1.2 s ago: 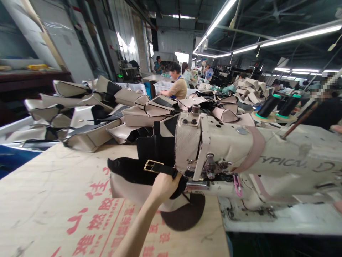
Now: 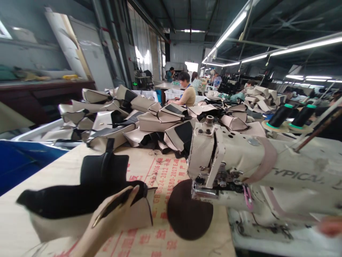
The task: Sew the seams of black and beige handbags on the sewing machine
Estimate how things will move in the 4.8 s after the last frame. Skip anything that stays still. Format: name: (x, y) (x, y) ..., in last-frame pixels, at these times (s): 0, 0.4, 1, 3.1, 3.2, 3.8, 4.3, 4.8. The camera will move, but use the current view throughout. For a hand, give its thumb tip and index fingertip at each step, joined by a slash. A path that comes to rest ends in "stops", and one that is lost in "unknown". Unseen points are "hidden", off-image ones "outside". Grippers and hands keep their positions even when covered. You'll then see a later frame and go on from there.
black and beige handbag with gold buckle: hidden (68, 238) (79, 221) (190, 256) (192, 250) (189, 243) outside (194, 256)

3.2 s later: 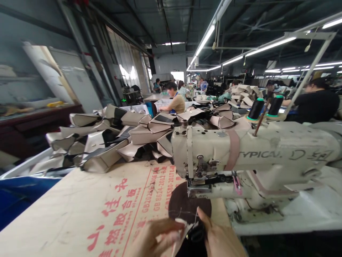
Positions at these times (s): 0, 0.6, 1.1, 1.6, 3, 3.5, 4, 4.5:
black and beige handbag with gold buckle: (190, 241) (189, 238) (188, 253) (190, 245) outside outside (186, 256) (187, 256)
left hand: (182, 235)/(185, 219) (172, 197)/(174, 192) (174, 230)/(185, 215) (184, 223)/(189, 207) (190, 217)/(180, 234) (177, 248)/(187, 227) (180, 236)/(189, 231) (181, 238)/(184, 237)
right hand: (210, 235)/(198, 209) (211, 239)/(199, 211) (211, 228)/(194, 209) (201, 215)/(192, 201) (201, 235)/(189, 225) (200, 235)/(190, 233) (198, 233)/(185, 228) (201, 233)/(189, 230)

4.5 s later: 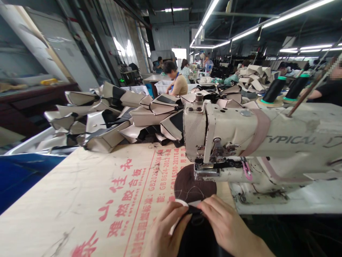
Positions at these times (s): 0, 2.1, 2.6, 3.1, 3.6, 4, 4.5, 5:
black and beige handbag with gold buckle: (195, 236) (179, 201) (159, 198) (160, 201) (163, 196) (163, 196) (162, 201) (164, 202)
right hand: (209, 214)/(196, 210) (196, 177)/(192, 181) (193, 175)/(190, 178) (193, 176)/(190, 177) (195, 172)/(190, 173) (196, 172)/(191, 176) (227, 176)/(222, 177) (294, 197)/(300, 184)

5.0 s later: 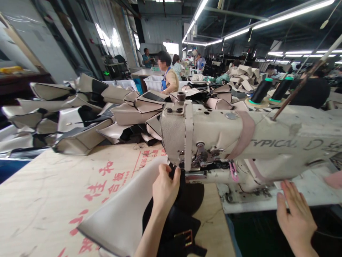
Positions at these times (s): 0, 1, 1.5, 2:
black and beige handbag with gold buckle: (144, 214) (148, 200) (148, 202) (146, 204)
left hand: (177, 169)/(171, 172) (174, 164)/(172, 164) (174, 164)/(172, 162) (175, 165)/(172, 160)
right hand: (278, 198)/(282, 187) (289, 187)/(296, 174) unknown

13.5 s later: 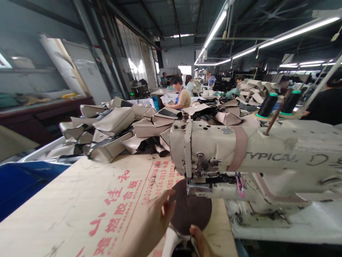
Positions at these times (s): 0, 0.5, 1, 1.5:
black and beige handbag: hidden hidden (183, 240) (180, 249)
left hand: (181, 214)/(180, 217) (170, 189)/(171, 181) (175, 241)/(179, 212) (170, 221)/(184, 210)

